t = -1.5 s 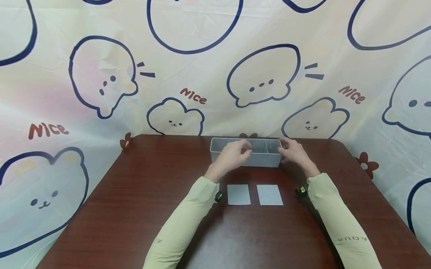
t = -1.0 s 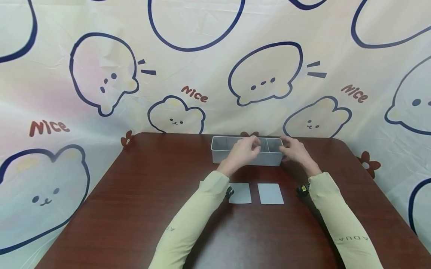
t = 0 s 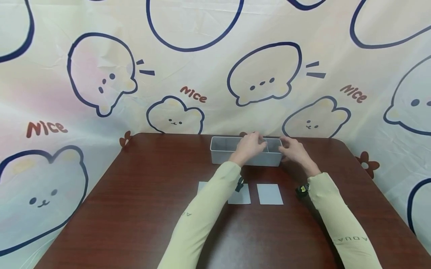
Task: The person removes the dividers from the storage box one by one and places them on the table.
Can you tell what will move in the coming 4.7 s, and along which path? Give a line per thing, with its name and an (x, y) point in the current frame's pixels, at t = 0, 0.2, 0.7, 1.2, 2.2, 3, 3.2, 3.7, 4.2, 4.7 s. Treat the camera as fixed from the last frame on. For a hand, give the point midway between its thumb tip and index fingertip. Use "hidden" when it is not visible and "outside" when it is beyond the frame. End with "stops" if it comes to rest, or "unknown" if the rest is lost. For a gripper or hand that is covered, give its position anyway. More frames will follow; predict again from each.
left hand: (260, 142) (261, 143) (261, 144) (264, 147) (264, 151) (264, 152) (263, 153) (262, 152) (264, 150) (264, 149)

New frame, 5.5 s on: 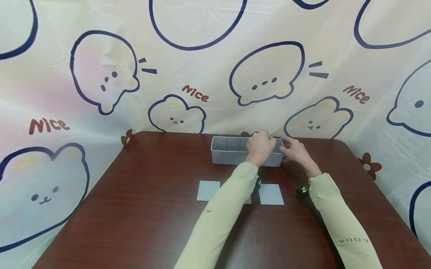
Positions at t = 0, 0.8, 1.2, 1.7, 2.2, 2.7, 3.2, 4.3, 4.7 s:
gray plastic divider: (271, 139) (279, 133) (278, 132) (272, 135) (269, 136) (263, 136) (257, 139) (245, 146) (238, 149)
left hand: (266, 142) (269, 128) (267, 125) (260, 130) (257, 132) (251, 133) (245, 136) (235, 141) (229, 143)

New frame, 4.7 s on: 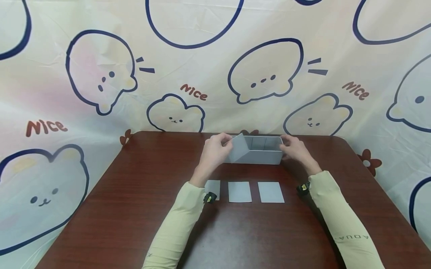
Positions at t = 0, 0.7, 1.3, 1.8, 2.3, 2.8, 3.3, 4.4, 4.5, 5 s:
gray plastic divider: (238, 148) (231, 151) (227, 153) (218, 156) (211, 159) (204, 160) (195, 161) (189, 166) stops
left hand: (228, 142) (222, 144) (219, 144) (211, 147) (204, 150) (198, 151) (190, 151) (183, 157) (182, 157) (180, 160)

